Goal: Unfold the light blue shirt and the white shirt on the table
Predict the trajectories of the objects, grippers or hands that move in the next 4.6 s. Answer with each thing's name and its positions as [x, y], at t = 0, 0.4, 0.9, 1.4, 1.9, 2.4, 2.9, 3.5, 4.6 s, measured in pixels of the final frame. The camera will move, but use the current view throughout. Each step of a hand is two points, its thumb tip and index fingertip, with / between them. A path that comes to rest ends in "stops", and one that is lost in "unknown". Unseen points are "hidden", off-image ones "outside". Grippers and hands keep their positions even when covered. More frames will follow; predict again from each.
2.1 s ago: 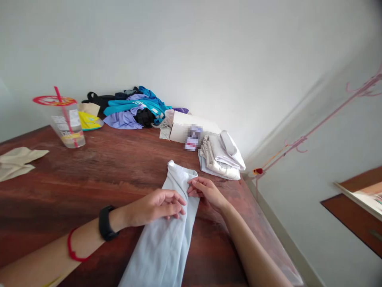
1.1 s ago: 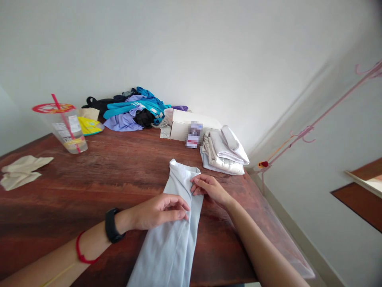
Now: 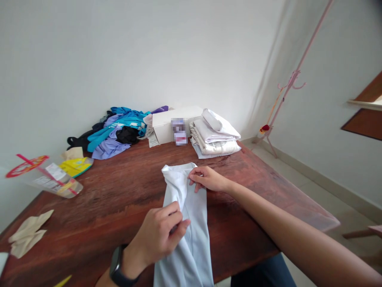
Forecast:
light blue shirt: [190, 227] [175, 224] [183, 218] [180, 222] [184, 226] [186, 225] [163, 225] [174, 227] [138, 265]
left hand: [186, 221]/[177, 234] [133, 195]/[134, 218] [183, 223]/[186, 224] [174, 208]/[174, 204] [193, 245]/[198, 208] [182, 217]/[181, 217] [129, 226]/[109, 249] outside/[190, 269] outside
right hand: [188, 177]/[190, 183] [187, 182]/[187, 173] [189, 184]/[188, 181] [189, 183]/[188, 182] [186, 193]/[188, 188] [193, 170]/[208, 172] [202, 162]/[210, 166] [202, 166]/[207, 169] [204, 165]/[208, 168]

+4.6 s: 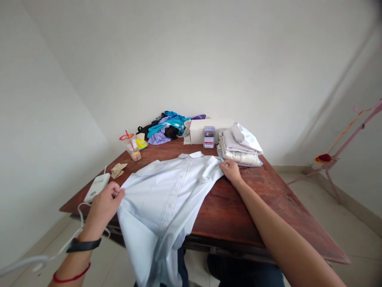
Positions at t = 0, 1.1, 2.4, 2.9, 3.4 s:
light blue shirt: [164, 201] [172, 202] [182, 208] [188, 209] [187, 207]
left hand: [124, 191]/[118, 194] [162, 166]/[160, 164] [193, 161]/[194, 167] unknown
right hand: [221, 165]/[224, 169] [215, 163]/[218, 155] [206, 166]/[203, 165] [203, 167]/[203, 167] [202, 169]/[199, 168]

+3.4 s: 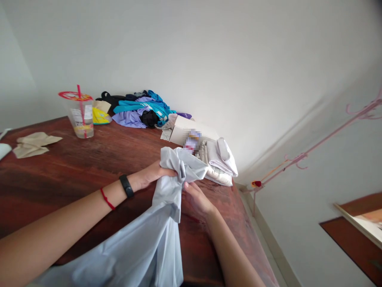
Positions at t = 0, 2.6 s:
light blue shirt: [149, 235] [168, 232]
left hand: [180, 175]/[182, 168] [192, 213]/[195, 212]
right hand: [184, 183]/[177, 178] [189, 177]/[189, 179]

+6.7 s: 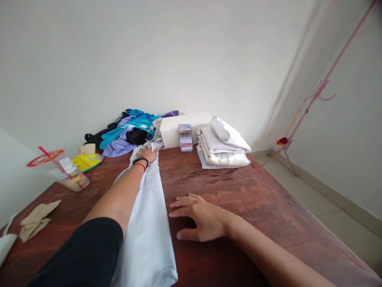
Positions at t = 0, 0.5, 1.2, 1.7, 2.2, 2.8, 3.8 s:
light blue shirt: [148, 223] [148, 225] [147, 227] [147, 228] [146, 228] [147, 229] [130, 225]

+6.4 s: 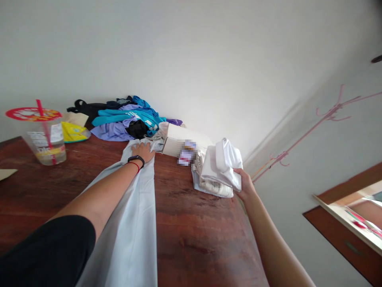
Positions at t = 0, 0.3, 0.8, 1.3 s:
white collared shirt: [222, 165] [204, 191] [171, 229] [173, 230]
left hand: [154, 150]/[149, 145] [154, 150]/[149, 145] [159, 152]/[148, 139] [170, 167]/[169, 149]
right hand: [232, 172]/[228, 167] [216, 196]/[210, 190] [188, 229]/[180, 217] [189, 227]/[179, 215]

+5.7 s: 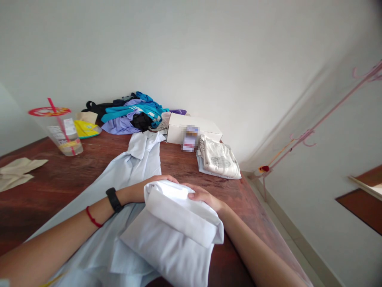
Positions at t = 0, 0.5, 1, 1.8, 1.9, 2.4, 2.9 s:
white collared shirt: [176, 227] [179, 219] [179, 206] stops
right hand: [189, 197]/[178, 191] [204, 171]/[185, 183] [209, 166]/[189, 170] [205, 168]/[190, 175] [202, 170]/[189, 174] [204, 169]/[188, 173] [199, 173]/[188, 176]

